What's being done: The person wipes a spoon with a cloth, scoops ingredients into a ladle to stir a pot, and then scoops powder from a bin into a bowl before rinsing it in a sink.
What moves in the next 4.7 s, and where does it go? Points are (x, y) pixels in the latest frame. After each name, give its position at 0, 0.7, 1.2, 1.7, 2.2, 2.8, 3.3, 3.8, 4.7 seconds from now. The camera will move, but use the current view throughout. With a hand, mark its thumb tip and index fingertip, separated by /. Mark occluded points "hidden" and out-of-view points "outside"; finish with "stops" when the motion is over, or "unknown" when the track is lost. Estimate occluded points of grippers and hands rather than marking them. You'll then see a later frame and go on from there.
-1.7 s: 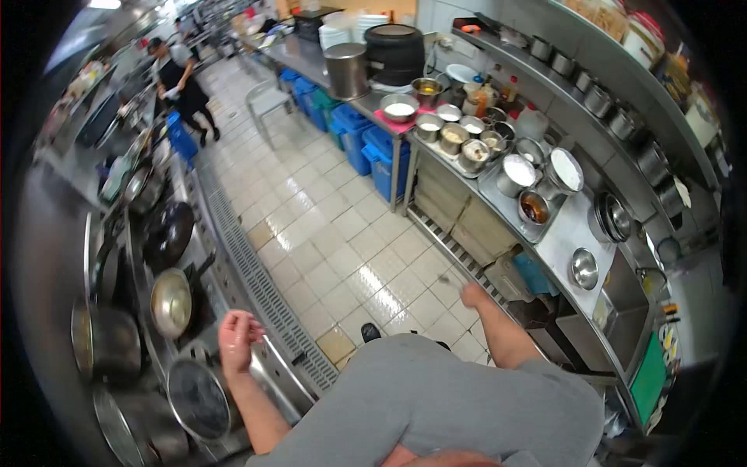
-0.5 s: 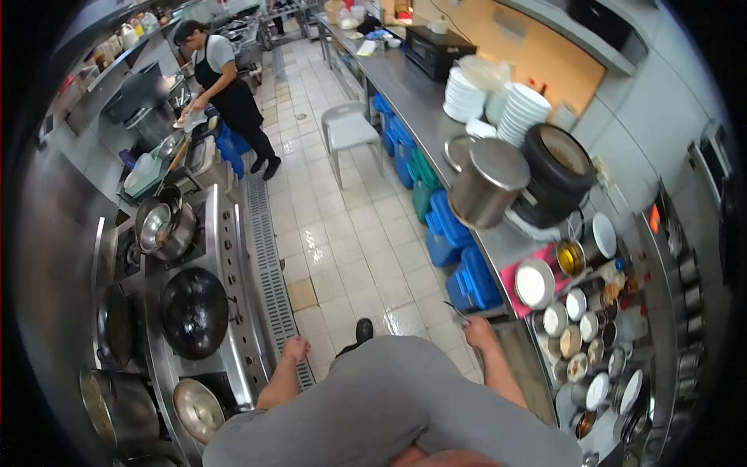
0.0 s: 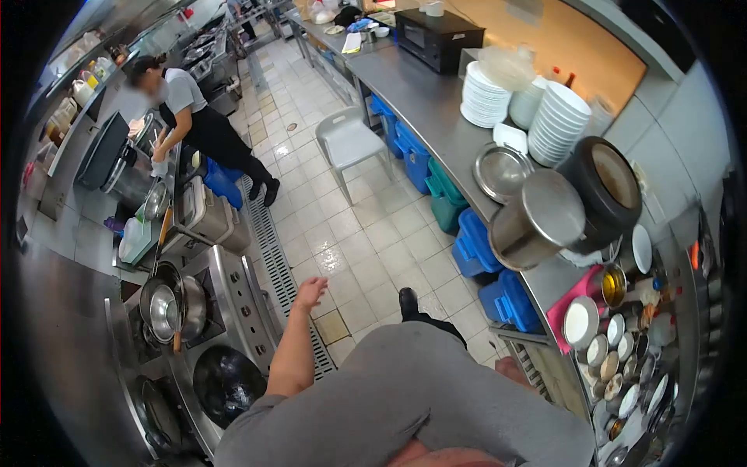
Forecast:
long thin metal spoon: (457, 293) (394, 205) (393, 222) hidden hidden (427, 215) hidden hidden hidden
left hand: (324, 274)/(326, 282) (284, 248)/(286, 253) (270, 205)/(273, 210) (292, 188)/(299, 191) (305, 224)/(314, 222) (317, 177)/(315, 184) (349, 23)/(352, 21) outside outside
right hand: (497, 370)/(499, 366) (401, 215)/(400, 213) (383, 222)/(381, 232) (390, 261)/(394, 269) (431, 300)/(436, 305) (427, 223)/(427, 227) (438, 166)/(438, 170) (434, 121)/(435, 124) (432, 109)/(433, 112)

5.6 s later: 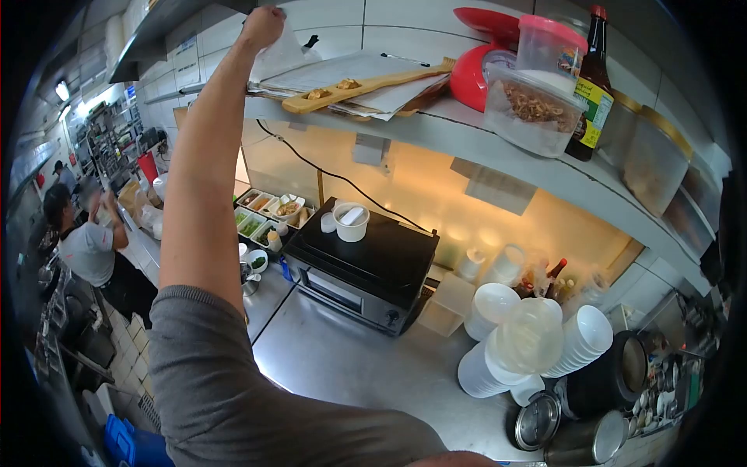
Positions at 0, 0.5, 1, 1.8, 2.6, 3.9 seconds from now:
long thin metal spoon: hidden hidden hidden (511, 419) outside hidden
white paper towel: (280, 21) (284, 2) (266, 2) (466, 391) (510, 465) hidden
left hand: (281, 18)/(278, 18) outside outside (439, 389)/(462, 380) (511, 464)/(516, 455) unknown
right hand: (445, 420)/(445, 420) (448, 425)/(447, 424) (457, 451)/(457, 450) (516, 437)/(508, 435) outside unknown

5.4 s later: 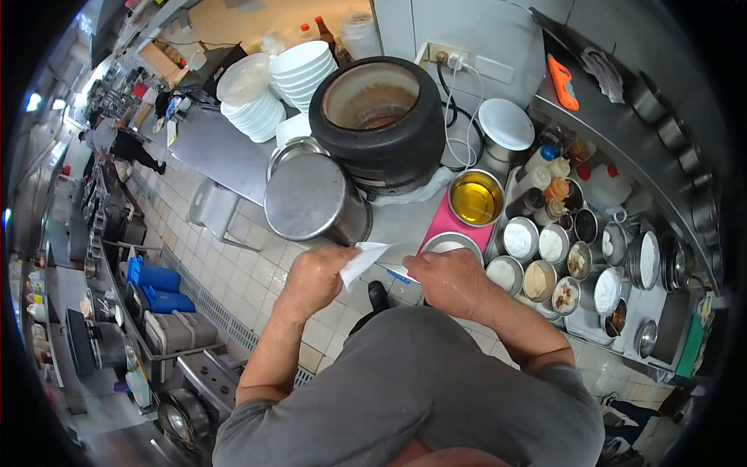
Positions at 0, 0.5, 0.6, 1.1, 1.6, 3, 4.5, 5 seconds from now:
long thin metal spoon: (391, 265) (344, 223) (338, 219) (362, 235) (357, 341) outside (487, 446) (566, 451)
white paper towel: (361, 262) (297, 178) (296, 176) (294, 189) (269, 348) outside (495, 457) (558, 432)
left hand: (346, 261)/(355, 249) (315, 185)/(320, 176) (313, 181)/(319, 174) (318, 202)/(326, 196) (303, 353)/(309, 333) outside (496, 459)/(494, 457) (548, 450)/(547, 443)
right hand: (430, 279)/(416, 261) (352, 231)/(347, 226) (351, 220)/(345, 218) (379, 244)/(368, 239) (383, 352)/(375, 355) outside (498, 453)/(494, 459) (564, 431)/(558, 432)

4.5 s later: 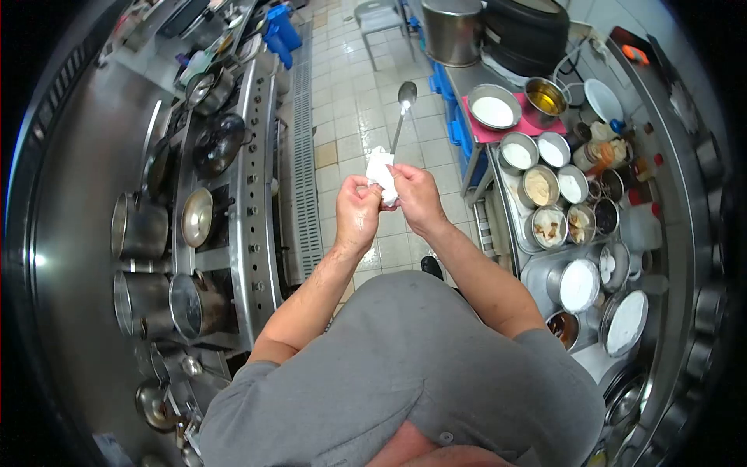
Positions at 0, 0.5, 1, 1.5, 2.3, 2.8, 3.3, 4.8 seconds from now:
long thin metal spoon: (398, 130) (430, 278) (447, 415) (463, 459) outside outside (373, 453) (438, 346)
white paper towel: (382, 174) (439, 279) (446, 418) hidden hidden hidden hidden hidden
steel ladle with wooden handle: (208, 372) (208, 372) (208, 372) (208, 372) (208, 372) (208, 372) (208, 372) (225, 374)
left hand: (379, 180)/(380, 181) (413, 270)/(420, 263) (452, 413)/(457, 409) (467, 461)/(470, 455) outside/(487, 466) outside outside/(339, 460) (258, 376)/(260, 379)
right hand: (391, 165)/(380, 173) (443, 289)/(438, 283) (451, 420)/(451, 417) (396, 456)/(395, 455) outside outside (379, 463)/(378, 459) (448, 350)/(449, 347)

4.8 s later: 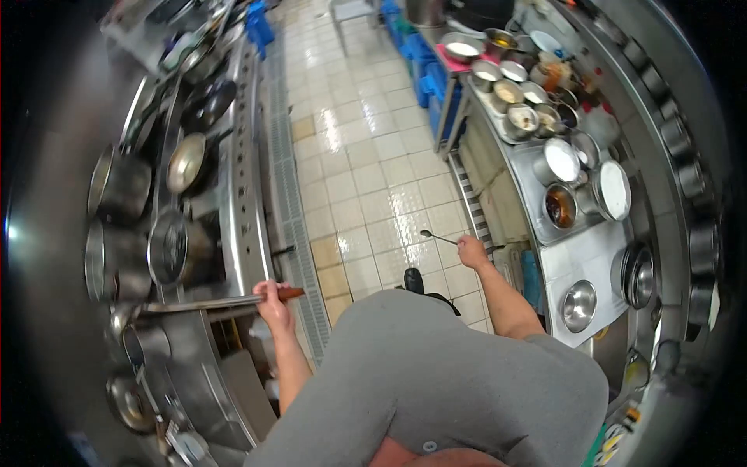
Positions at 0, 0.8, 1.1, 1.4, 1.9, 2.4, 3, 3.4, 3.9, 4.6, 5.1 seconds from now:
long thin metal spoon: (451, 242) (487, 217) (543, 291) (578, 349) (605, 409) (611, 384) hidden hidden hidden (599, 289) (551, 130)
steel ladle with wooden handle: (212, 305) (347, 179) (393, 283) (471, 340) (613, 421) (643, 420) (630, 422) (625, 418) (597, 420) (367, 422) (311, 115)
left hand: (260, 277)/(262, 284) (346, 235)/(337, 226) (357, 265)/(360, 264) (424, 285)/(431, 292) (562, 399)/(559, 390) (628, 408)/(631, 409) (617, 415)/(620, 418) (614, 411)/(616, 411) (594, 398)/(586, 394) (311, 342)/(309, 357) (280, 152)/(284, 152)
right hand: (461, 242)/(461, 242) (488, 216)/(489, 216) (518, 256)/(516, 253) (577, 381)/(576, 379) (621, 398)/(620, 396) (628, 367)/(627, 367) (630, 379)/(632, 371) (625, 374)/(626, 366) (622, 420)/(622, 418) (608, 305)/(606, 295) (536, 96)/(532, 95)

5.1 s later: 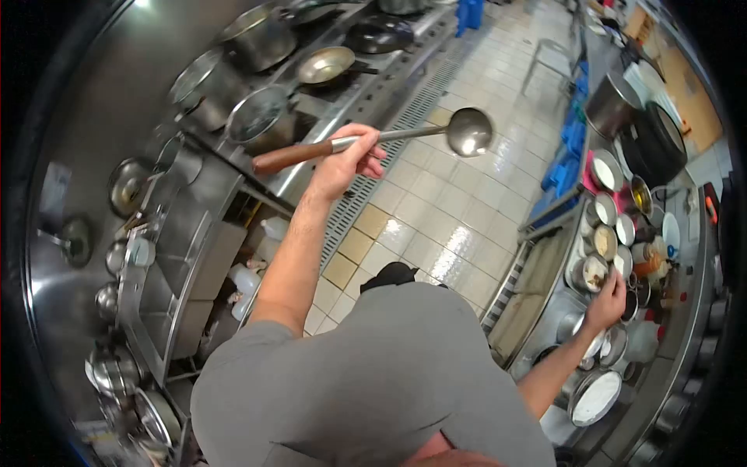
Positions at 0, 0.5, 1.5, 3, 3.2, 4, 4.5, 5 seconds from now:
long thin metal spoon: (597, 309) (627, 214) (634, 223) (615, 223) (619, 227) (613, 222) (634, 207) (611, 220)
steel ladle with wooden handle: (381, 137) (451, 108) (602, 106) (608, 104) (607, 104) (606, 103) (608, 110) (603, 102)
left hand: (370, 132)/(375, 134) (460, 94)/(448, 100) (602, 80)/(597, 96) (606, 76)/(600, 91) (606, 76)/(599, 91) (604, 73)/(599, 90) (608, 83)/(602, 99) (599, 69)/(596, 87)
right hand: (613, 270)/(612, 266) (630, 213)/(629, 213) (641, 228)/(636, 225) (625, 228)/(621, 228) (631, 233)/(626, 232) (625, 225)/(620, 228) (647, 219)/(642, 217) (622, 224)/(617, 227)

